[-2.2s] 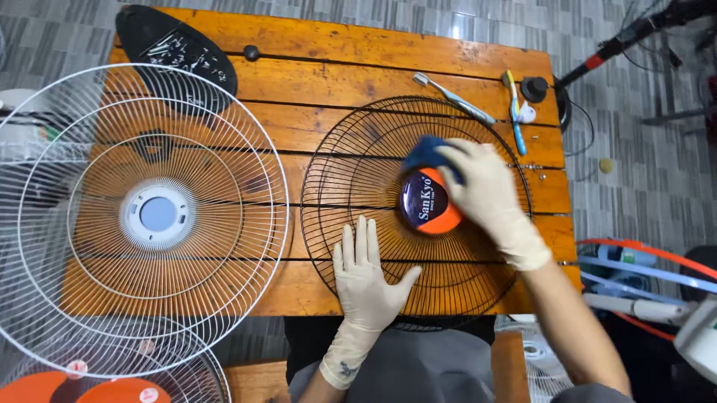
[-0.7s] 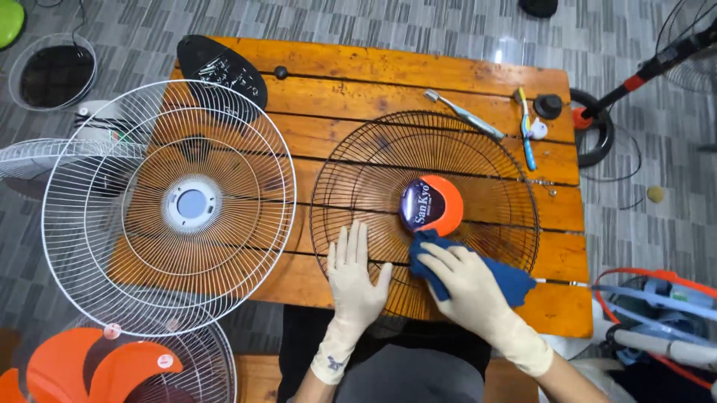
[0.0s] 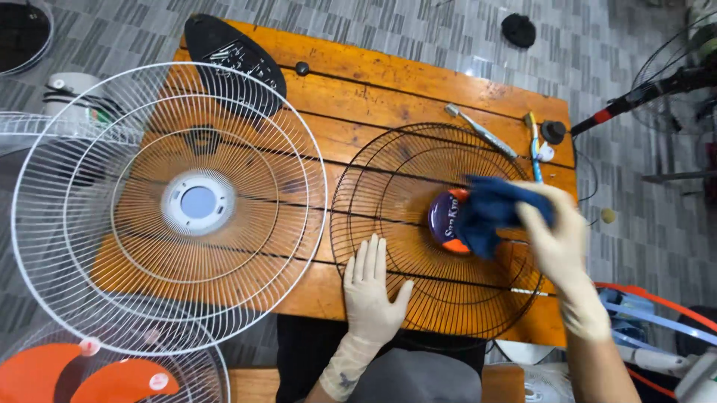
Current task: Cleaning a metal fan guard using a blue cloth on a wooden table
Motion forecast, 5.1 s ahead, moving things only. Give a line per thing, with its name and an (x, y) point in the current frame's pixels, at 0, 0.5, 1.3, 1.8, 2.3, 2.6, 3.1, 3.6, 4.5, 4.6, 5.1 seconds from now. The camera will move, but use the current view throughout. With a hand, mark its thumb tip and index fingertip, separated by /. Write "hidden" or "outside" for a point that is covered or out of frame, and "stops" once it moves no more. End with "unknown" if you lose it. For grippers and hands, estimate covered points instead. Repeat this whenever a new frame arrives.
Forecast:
blue cloth: (495, 213) (493, 247) (529, 225) (494, 169) (475, 159) (475, 162) (464, 155) (464, 158) (474, 181) (482, 181) (460, 185)
left hand: (410, 282)/(382, 241) (423, 257)/(410, 216) (461, 268)/(429, 214) (458, 264)/(409, 215) (444, 271)/(397, 216) (445, 274)/(393, 217) (446, 269)/(395, 214) (438, 274)/(389, 218) (423, 273)/(375, 220) stops
right hand: (523, 205)/(520, 188) (474, 276)/(475, 250) (490, 206)/(499, 177) (422, 161)/(418, 145) (405, 157)/(401, 141) (414, 172)/(411, 157) (393, 161)/(393, 147) (399, 170)/(395, 156) (447, 214)/(441, 205) (429, 208)/(422, 201) (384, 192)/(378, 182)

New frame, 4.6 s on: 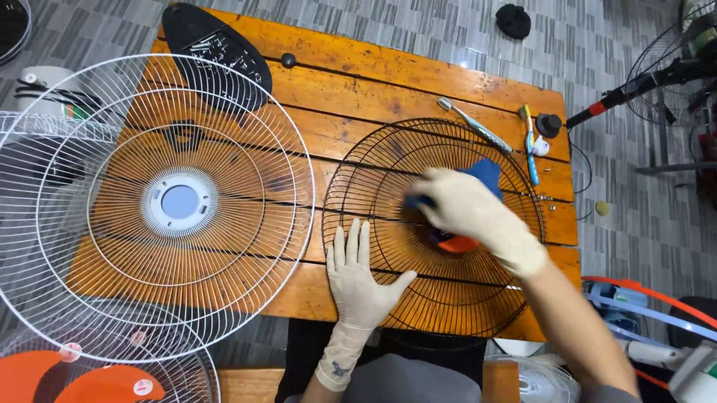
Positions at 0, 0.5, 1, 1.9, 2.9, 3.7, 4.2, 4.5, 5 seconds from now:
blue cloth: (475, 179) (452, 183) (463, 177) (461, 192) (449, 189) (458, 193) (444, 207) (451, 206) (450, 205)
right hand: (420, 207)/(414, 200) (374, 191)/(368, 181) (414, 201)/(412, 190) (398, 207)/(392, 194) (397, 223)/(396, 215) (420, 226)/(415, 220) (374, 234)/(366, 228) (391, 243)/(377, 233) (418, 243)/(405, 234)

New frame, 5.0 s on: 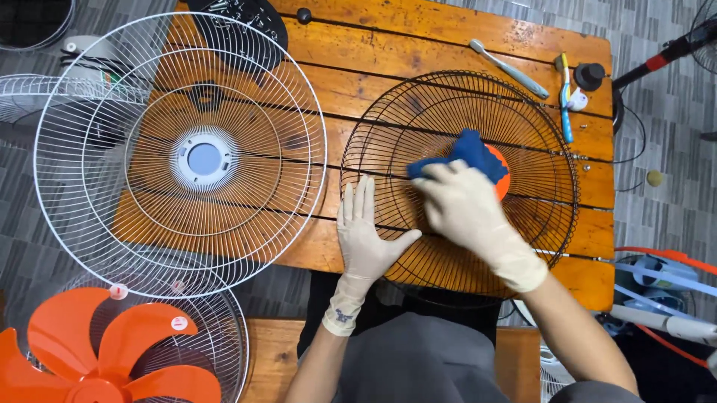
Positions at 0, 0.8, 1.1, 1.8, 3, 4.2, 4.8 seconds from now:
blue cloth: (466, 159) (460, 176) (475, 176) (465, 186) (489, 198) (498, 197) (489, 218)
left hand: (420, 237)/(372, 180) (407, 225)/(370, 181) (415, 243)/(374, 181) (408, 244)/(373, 181) (413, 255)/(374, 182) (407, 249)/(374, 181) (406, 249)/(375, 181)
right hand: (431, 199)/(419, 190) (398, 214)/(377, 200) (414, 213)/(396, 201) (402, 230)/(387, 215) (431, 224)/(424, 215) (457, 221)/(449, 201) (441, 240)/(434, 223)

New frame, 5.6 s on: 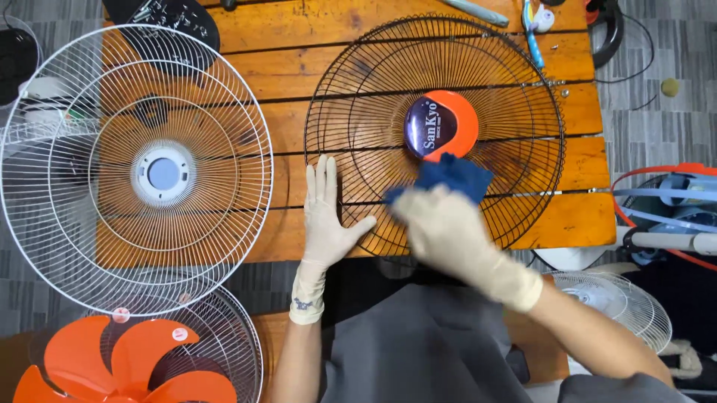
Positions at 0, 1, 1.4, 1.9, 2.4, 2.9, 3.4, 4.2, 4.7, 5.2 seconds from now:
blue cloth: (448, 180) (456, 175) (463, 185) (466, 207) (475, 170) (492, 195) (494, 210) (518, 205) (527, 200) (505, 192)
left hand: (377, 223)/(331, 159) (377, 223)/(330, 158) (379, 222)/(331, 159) (380, 222)/(332, 157) (381, 222)/(333, 159) (382, 219)/(331, 156) (382, 219)/(333, 157) (424, 181)/(420, 135) stops
right hand: (413, 217)/(400, 206) (434, 211)/(421, 189) (421, 220)/(408, 200) (428, 250)/(412, 234) (445, 200)/(432, 181) (451, 226)/(438, 210) (450, 248)/(442, 239) (465, 224)/(451, 203) (471, 202)/(462, 184) (475, 198)/(468, 177)

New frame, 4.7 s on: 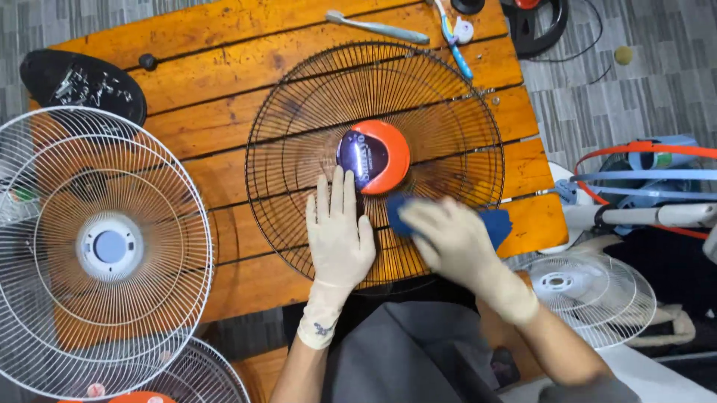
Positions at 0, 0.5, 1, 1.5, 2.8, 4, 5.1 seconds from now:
blue cloth: (465, 222) (441, 219) (453, 232) (444, 204) (469, 173) (488, 197) (465, 164)
left hand: (364, 216)/(351, 172) (365, 216)/(352, 172) (364, 217)/(351, 174) (366, 215)/(352, 173) (371, 216)/(355, 171) (370, 215)/(356, 171) (406, 221)/(356, 170)
right hand: (413, 230)/(400, 214) (414, 227)/(402, 209) (400, 246)/(384, 236) (421, 218)/(411, 209) (466, 185)/(455, 174) (468, 212)/(454, 203) (458, 180)/(447, 168)

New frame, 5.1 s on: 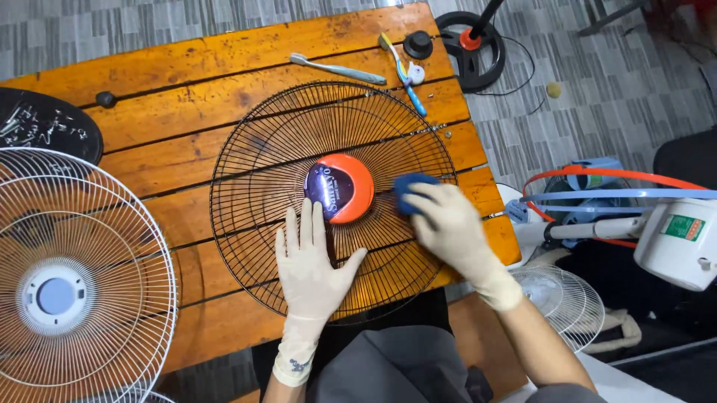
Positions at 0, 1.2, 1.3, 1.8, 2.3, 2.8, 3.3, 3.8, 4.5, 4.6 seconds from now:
blue cloth: (419, 194) (427, 160) (429, 157) (435, 138) (416, 121) (400, 106) (358, 101) (336, 95) (311, 113) (304, 113)
right hand: (414, 208)/(404, 198) (410, 162)/(412, 137) (414, 156)/(412, 144) (378, 144)/(373, 144) (351, 136)/(349, 133) (331, 103)/(329, 100) (291, 122)/(290, 121) (284, 129)/(279, 130) (245, 149)/(245, 147) (240, 147)/(238, 142)

